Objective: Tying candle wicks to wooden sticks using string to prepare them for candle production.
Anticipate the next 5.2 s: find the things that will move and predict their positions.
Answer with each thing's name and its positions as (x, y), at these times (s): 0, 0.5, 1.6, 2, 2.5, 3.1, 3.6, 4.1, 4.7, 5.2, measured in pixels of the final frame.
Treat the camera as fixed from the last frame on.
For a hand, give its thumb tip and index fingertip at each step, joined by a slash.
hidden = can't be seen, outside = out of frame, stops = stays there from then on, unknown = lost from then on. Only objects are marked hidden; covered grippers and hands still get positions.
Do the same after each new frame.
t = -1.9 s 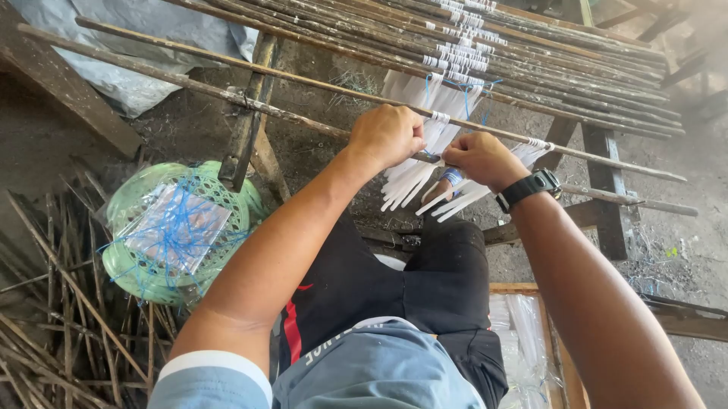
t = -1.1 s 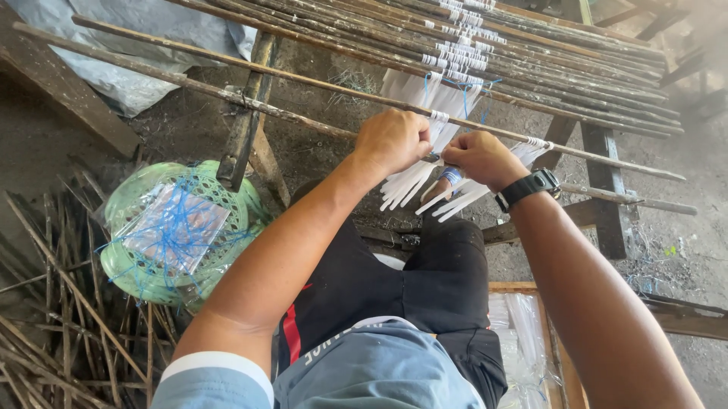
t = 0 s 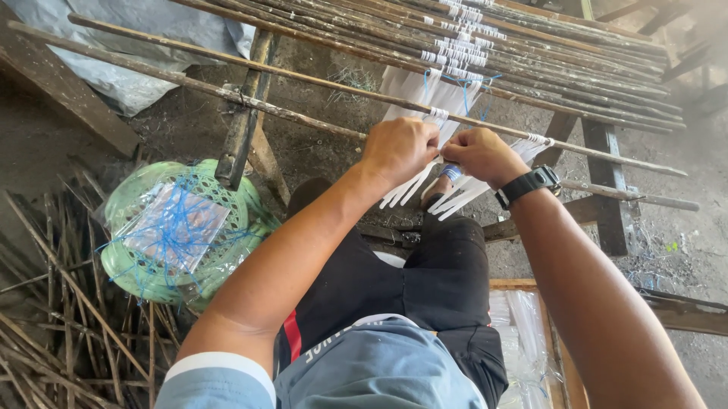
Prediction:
blue string: (0, 0) hidden hidden (485, 134) (500, 119) (522, 95) (525, 89) (525, 89) (534, 95) (529, 99)
left hand: (431, 146)/(429, 155) (433, 154)/(426, 152) (369, 164)/(361, 164) (491, 136)/(488, 134) (500, 131)/(495, 127) (521, 110)/(510, 108) (526, 99)/(522, 93) (522, 93)/(514, 99) (529, 103)/(519, 103) (538, 102)/(529, 99)
right hand: (442, 149)/(454, 161) (446, 149)/(445, 156) (515, 139)/(509, 148) (507, 136)/(506, 144) (530, 109)/(521, 119) (532, 109)/(518, 116) (535, 100)/(526, 108) (548, 98)/(525, 87) (535, 98)/(530, 108) (551, 90)/(536, 104)

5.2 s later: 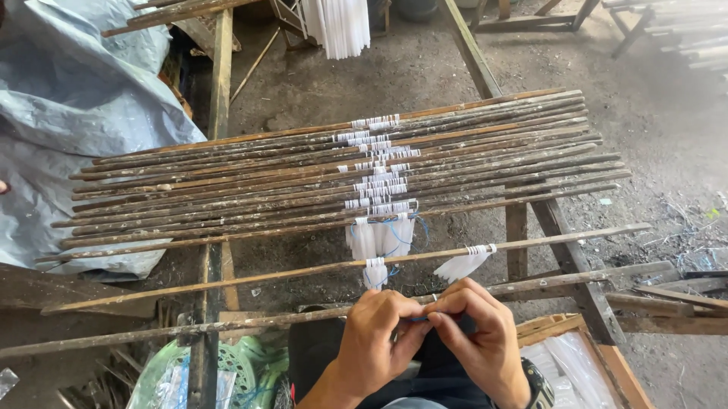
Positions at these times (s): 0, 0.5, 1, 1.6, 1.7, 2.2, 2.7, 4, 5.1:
blue string: (419, 319) (389, 328) (404, 328) (417, 318) (419, 318) (418, 318) (419, 322) (407, 314) (414, 327)
left hand: (427, 323)/(421, 314) (393, 371)/(396, 359) (397, 336)/(395, 338) (414, 314)/(406, 315) (414, 313)/(408, 310) (415, 314)/(407, 315) (415, 315)/(407, 314) (406, 305)/(405, 315) (409, 333)/(407, 319)
right hand: (433, 313)/(429, 316) (413, 339)/(399, 350) (406, 341)/(411, 345) (420, 325)/(423, 336) (421, 326)/(425, 337) (419, 329)/(427, 339) (420, 333)/(426, 343) (414, 314)/(414, 313) (433, 331)/(436, 334)

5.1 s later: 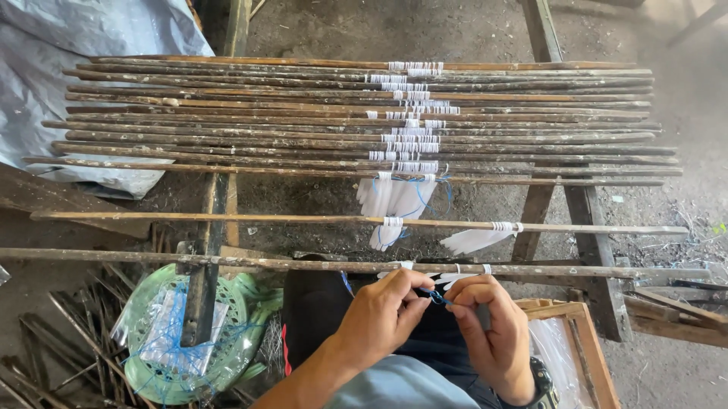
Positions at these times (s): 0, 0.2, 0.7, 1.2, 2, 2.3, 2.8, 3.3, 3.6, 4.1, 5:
blue string: (436, 297) (438, 295) (441, 302) (446, 296) (413, 305) (398, 297) (380, 272) (368, 273) (378, 266) (388, 265) hidden
small bundle of white wicks: (399, 268) (399, 268) (399, 268) (399, 268) (399, 268) (394, 280) (399, 275) (388, 274) (412, 268) (410, 262) (379, 281)
left hand: (427, 301)/(428, 287) (426, 292)/(420, 290) (438, 302)/(435, 300) (424, 292)/(419, 290) (413, 311)/(406, 309) (383, 313)/(375, 313) (350, 288)/(354, 273) (344, 235)/(343, 234) (349, 224)/(351, 227) (374, 229)/(369, 233) (375, 275)/(373, 263)
right hand: (460, 306)/(460, 308) (466, 301)/(464, 305) (460, 304)/(459, 306) (485, 304)/(480, 308) (418, 319)/(412, 286) (413, 309)/(408, 299) (520, 271)/(515, 264) (529, 267)/(518, 260) (534, 264)/(522, 256) (534, 265)/(530, 253) (511, 265)/(515, 264)

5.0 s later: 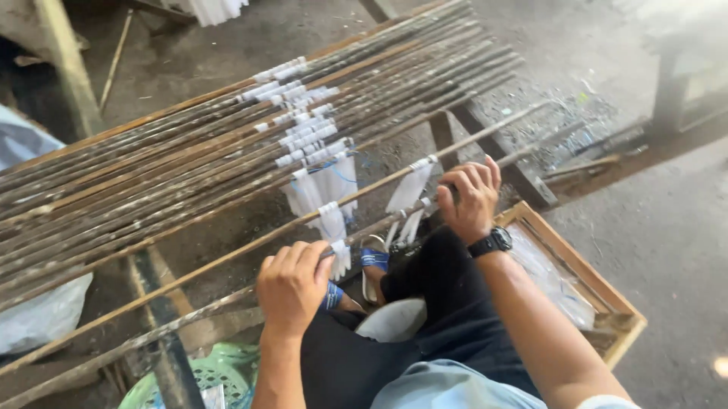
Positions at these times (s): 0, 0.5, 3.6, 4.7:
left hand: (334, 256)/(326, 247) (338, 254)/(330, 247) outside (358, 324)/(351, 302)
right hand: (439, 185)/(442, 184) (457, 184)/(449, 186) (393, 341)/(379, 348) (439, 216)/(432, 223)

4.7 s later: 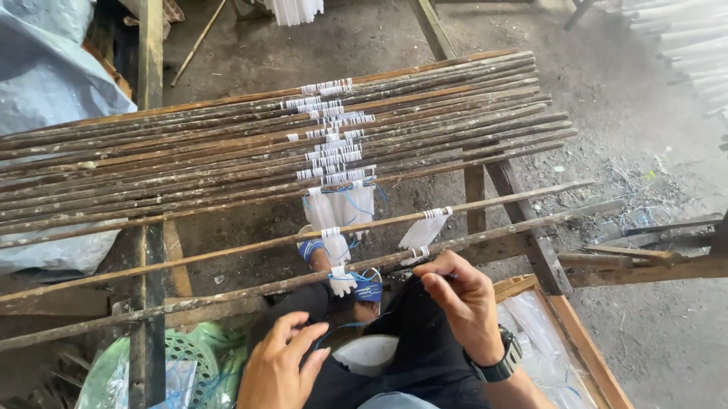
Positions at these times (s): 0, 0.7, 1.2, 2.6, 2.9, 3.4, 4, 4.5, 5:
blue string: (347, 326) (390, 318) (365, 245) (364, 255) (365, 255) (379, 263) (399, 223) (406, 223) (411, 222)
left hand: (323, 352)/(324, 328) (397, 245)/(391, 260) (368, 206)/(365, 212) (363, 211)/(364, 218) (365, 212)/(365, 214) (382, 220)/(375, 220) (394, 217)/(382, 220) (393, 221)/(385, 230) (406, 231)/(399, 239)
right hand: (426, 275)/(420, 278) (468, 229)/(465, 232) (406, 212)/(410, 212) (409, 216)/(414, 217) (419, 222)/(422, 223) (417, 215)/(429, 219) stops

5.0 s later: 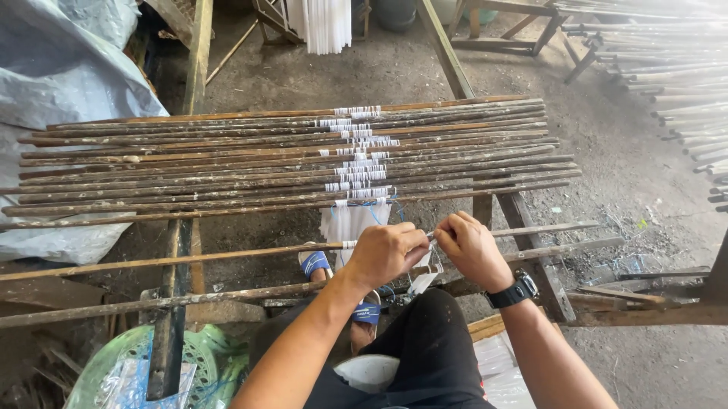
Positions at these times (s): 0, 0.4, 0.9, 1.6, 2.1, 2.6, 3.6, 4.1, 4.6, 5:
blue string: (431, 239) (429, 238) (435, 240) (420, 240) (465, 235) (473, 247) (481, 300) (457, 277) (468, 288) (470, 286)
left hand: (427, 245)/(420, 252) (422, 237)/(413, 242) (426, 241)/(417, 243) (386, 242)/(382, 245) (462, 234)/(457, 236) (500, 248)/(495, 247) (483, 304)/(479, 303) (458, 301)/(455, 306) (468, 280)/(465, 283) (472, 279)/(466, 280)
right hand: (434, 233)/(444, 238) (433, 234)/(443, 239) (446, 230)/(446, 231) (473, 217)/(468, 224) (476, 234)/(478, 236) (511, 243)/(511, 247) (486, 286)/(471, 297) (463, 297)/(461, 304) (477, 295)/(473, 299) (478, 291)/(474, 297)

